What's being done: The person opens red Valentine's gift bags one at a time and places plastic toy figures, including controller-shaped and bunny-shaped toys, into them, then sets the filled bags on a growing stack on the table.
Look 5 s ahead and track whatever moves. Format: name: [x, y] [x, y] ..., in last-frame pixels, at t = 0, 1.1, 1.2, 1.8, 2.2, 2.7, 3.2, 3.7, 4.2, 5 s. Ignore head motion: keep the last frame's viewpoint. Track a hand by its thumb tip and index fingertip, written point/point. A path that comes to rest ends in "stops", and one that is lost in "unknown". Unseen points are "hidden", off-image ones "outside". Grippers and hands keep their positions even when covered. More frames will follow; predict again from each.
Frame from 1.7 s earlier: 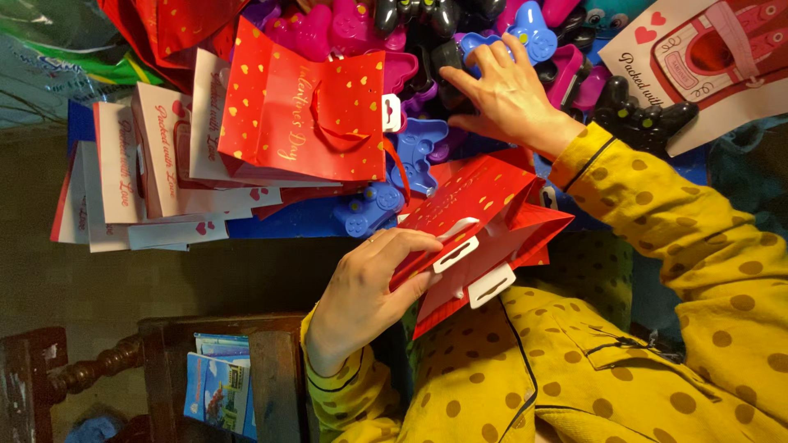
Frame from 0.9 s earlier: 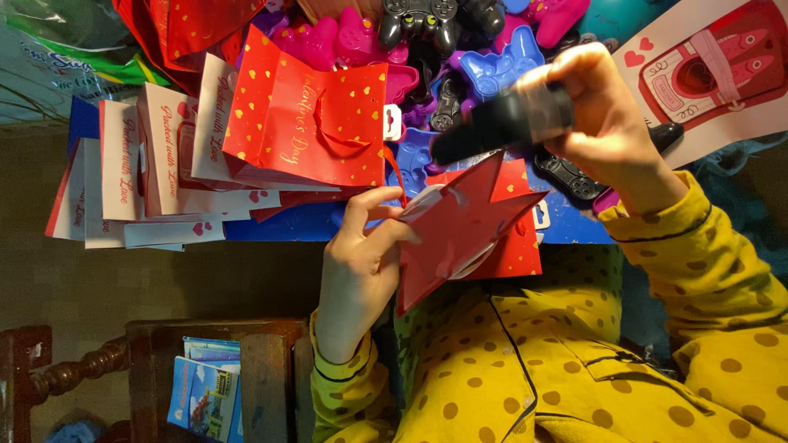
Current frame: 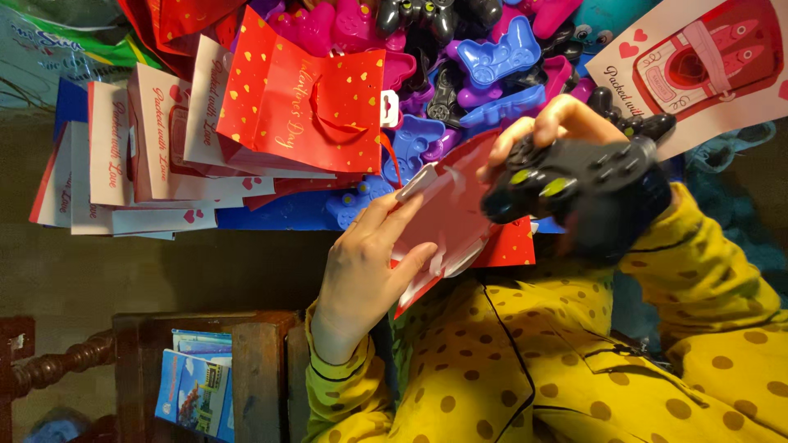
red Valentine's gift bag: [446, 221] [485, 216] [483, 214] [458, 186] [467, 185] [470, 206] [440, 160] [343, 93] [352, 101] [352, 101]
black toy game controller: [579, 191] [444, 216] [453, 214] [459, 198] [466, 200] hidden hidden hidden hidden hidden
red Valentine's gift bag: [511, 246] [511, 246] [511, 246] [511, 246] [511, 246] [511, 246] [511, 246] [511, 246] [511, 246] [472, 209]
left hand: [433, 247]/[417, 191] [414, 225]/[434, 168] [416, 227]/[436, 170] [422, 273]/[386, 193] [433, 265]/[389, 197] [443, 264]/[432, 231] [377, 211]/[391, 178] [331, 136]/[327, 106] [340, 197]/[344, 182] [525, 240]/[517, 215]
right hand: [596, 193]/[550, 144] [489, 217]/[461, 198] [500, 218]/[476, 202] [584, 222]/[539, 114] [528, 192]/[496, 105] [518, 201]/[500, 187] [509, 140]/[493, 92] [493, 142]/[481, 109] [453, 188]/[440, 177] [539, 227]/[538, 196]

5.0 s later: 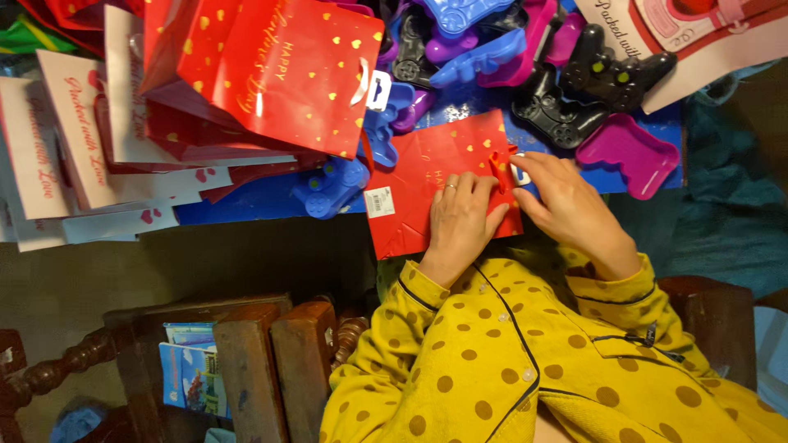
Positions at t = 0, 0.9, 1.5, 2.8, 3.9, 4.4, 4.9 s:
red Valentine's gift bag: [441, 182] [444, 198] [470, 210] [499, 153] [508, 116] [506, 145] [447, 212]
left hand: [504, 209]/[493, 181] [476, 198]/[478, 177] [360, 203]/[376, 166] [414, 158]/[415, 148] [444, 144]/[465, 78] [365, 120]/[378, 68] [330, 194]/[353, 149]
right hand: [518, 194]/[515, 159] [505, 219]/[491, 203] [483, 236]/[447, 210] [501, 160]/[551, 169] [508, 189]/[524, 176] [522, 207]/[498, 183] [629, 49]/[587, 36]

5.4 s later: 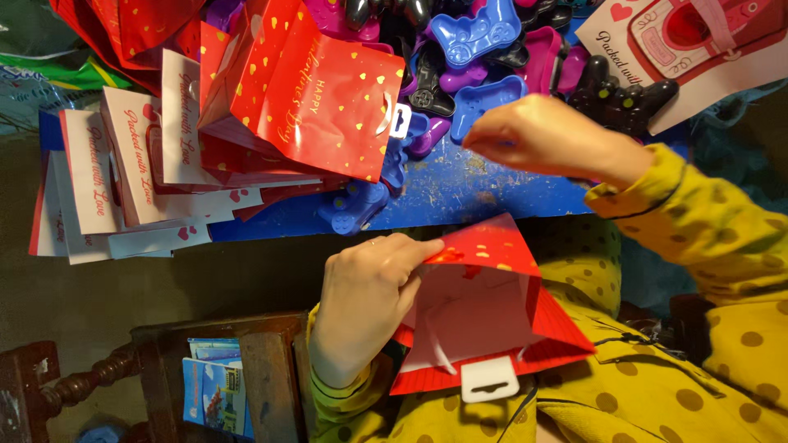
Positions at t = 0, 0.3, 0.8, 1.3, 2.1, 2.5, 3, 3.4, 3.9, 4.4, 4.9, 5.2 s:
red Valentine's gift bag: [483, 305] [447, 311] [439, 314] [447, 304] [459, 195] [501, 203] [488, 205] [471, 211] [468, 201] [475, 191] [495, 221] [499, 224]
blue toy game controller: [353, 206] [353, 206] [361, 209] [454, 132] [480, 242] [455, 219] [441, 216] [432, 215] [449, 220] [467, 209] hidden hidden
left hand: [418, 272]/[436, 244] [395, 305]/[410, 276] [391, 302]/[405, 273] [383, 279]/[397, 250] [415, 178]/[419, 147] [441, 173]/[445, 150] [423, 172]/[427, 148] [405, 184]/[401, 156] [434, 265]/[384, 207] [444, 243]/[424, 210] [438, 264]/[433, 225] [447, 268]/[431, 219]
right hand: [483, 154]/[470, 144] [415, 209]/[402, 195] [395, 228]/[365, 196] [487, 185]/[461, 145] [526, 273]/[481, 193] [488, 199]/[483, 188] [492, 202]/[484, 195] [551, 248]/[498, 132] [520, 206]/[483, 120] [516, 199]/[492, 159] [538, 195]/[502, 164] [534, 209]/[496, 174]

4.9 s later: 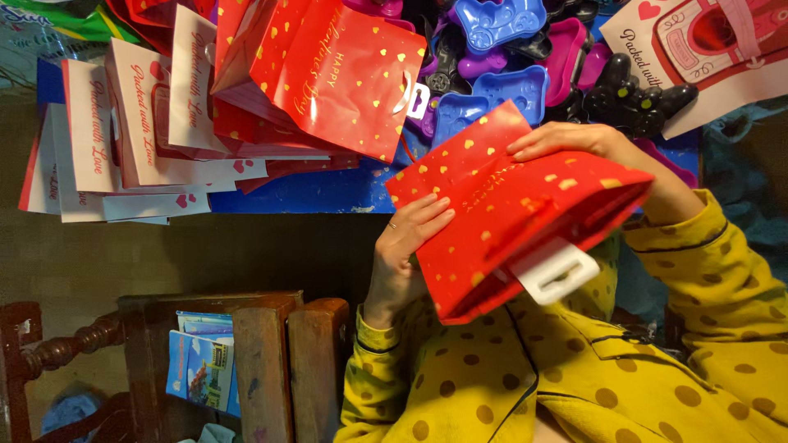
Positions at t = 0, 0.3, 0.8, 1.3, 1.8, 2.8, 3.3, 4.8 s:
red Valentine's gift bag: [511, 215] [517, 219] [497, 199] [530, 212] [416, 94] [351, 81] [339, 71] [357, 72]
stack of filled red gift bags: [246, 126] [246, 126] [246, 126] [246, 126] [246, 126] [276, 78] [286, 77] [314, 79]
left hand: [450, 255]/[449, 215] [458, 259]/[448, 208] [444, 226]/[424, 175] [466, 254]/[477, 227] [389, 159]/[414, 126] [323, 114]/[231, 142] [290, 151]/[219, 154] [330, 126]/[317, 109]
right hand: [558, 193]/[523, 158] [554, 207]/[518, 167] [536, 188]/[511, 151] [572, 188]/[534, 142] [489, 75]/[473, 64] [409, 58]/[415, 16] [414, 27]/outside [438, 34]/[427, 37]

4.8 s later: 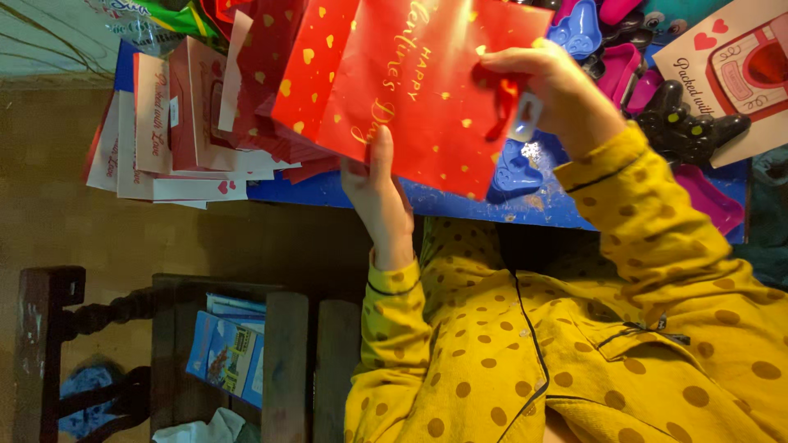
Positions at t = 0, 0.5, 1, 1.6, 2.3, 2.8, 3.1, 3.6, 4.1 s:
stack of filled red gift bags: [394, 89] [532, 156] [434, 161] [426, 158] [421, 145] [447, 147] [452, 153] [447, 155] [457, 169]
left hand: [382, 133]/[371, 117] [383, 270]/[429, 225] [443, 228]/[422, 225] [456, 237]/[453, 224] [404, 240]/[399, 200] [448, 228]/[384, 160] [433, 197]/[403, 155] [411, 200]/[408, 181] [455, 216]/[444, 192]
right hand: [493, 56]/[481, 58] [635, 68]/[610, 106] [459, 86]/[519, 115] [502, 68]/[533, 101] [506, 187]/[498, 144] [546, 162]/[539, 149] [548, 162]/[531, 146] [552, 147]/[533, 129] [510, 149]/[500, 127]

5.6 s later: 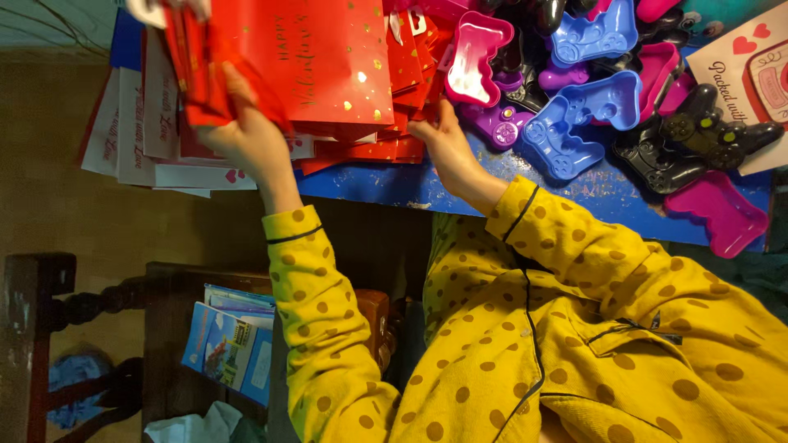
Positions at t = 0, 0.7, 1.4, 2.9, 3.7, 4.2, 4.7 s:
stack of filled red gift bags: [289, 64] [279, 57] [248, 59] [278, 57] [290, 69] stops
bunch of flat red gift bags: [412, 74] [412, 58] [387, 51] [523, 199] [489, 201] [461, 222] [462, 250]
left hand: [231, 77]/[231, 77] [240, 94]/[233, 86] [215, 112]/[197, 109] [274, 112]/[195, 133] [491, 248]/[486, 215] [430, 259]/[426, 237] [423, 283]/[428, 261]
right hand: [410, 119]/[421, 92] [406, 56]/[409, 45] [352, 42]/[374, 54] [580, 246]/[577, 219] [555, 284]/[537, 246] [514, 209]/[541, 163] [555, 199]/[555, 169]

